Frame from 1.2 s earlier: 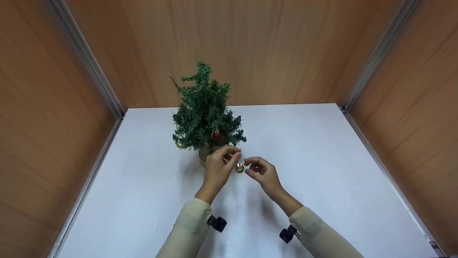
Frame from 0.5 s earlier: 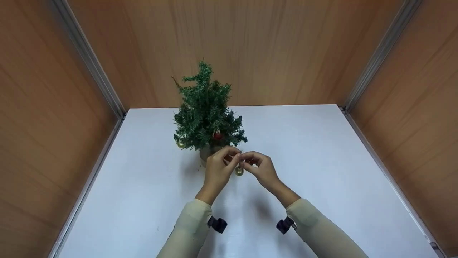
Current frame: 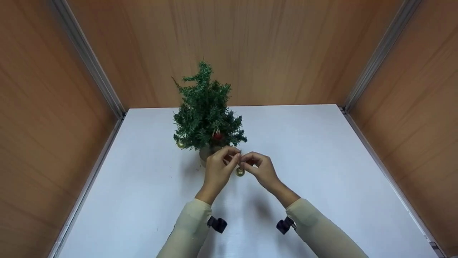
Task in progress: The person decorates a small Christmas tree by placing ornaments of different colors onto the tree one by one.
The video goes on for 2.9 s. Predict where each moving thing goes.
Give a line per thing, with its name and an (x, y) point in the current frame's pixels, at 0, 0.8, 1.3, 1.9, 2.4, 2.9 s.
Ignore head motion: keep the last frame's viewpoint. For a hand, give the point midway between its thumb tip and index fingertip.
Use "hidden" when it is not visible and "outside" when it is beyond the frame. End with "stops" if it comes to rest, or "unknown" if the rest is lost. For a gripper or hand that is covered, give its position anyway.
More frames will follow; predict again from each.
small gold ball ornament: (240, 172) (240, 173) (241, 171) (237, 168) (236, 162) hidden
right hand: (236, 162) (237, 160) (236, 157) (236, 155) (236, 150) unknown

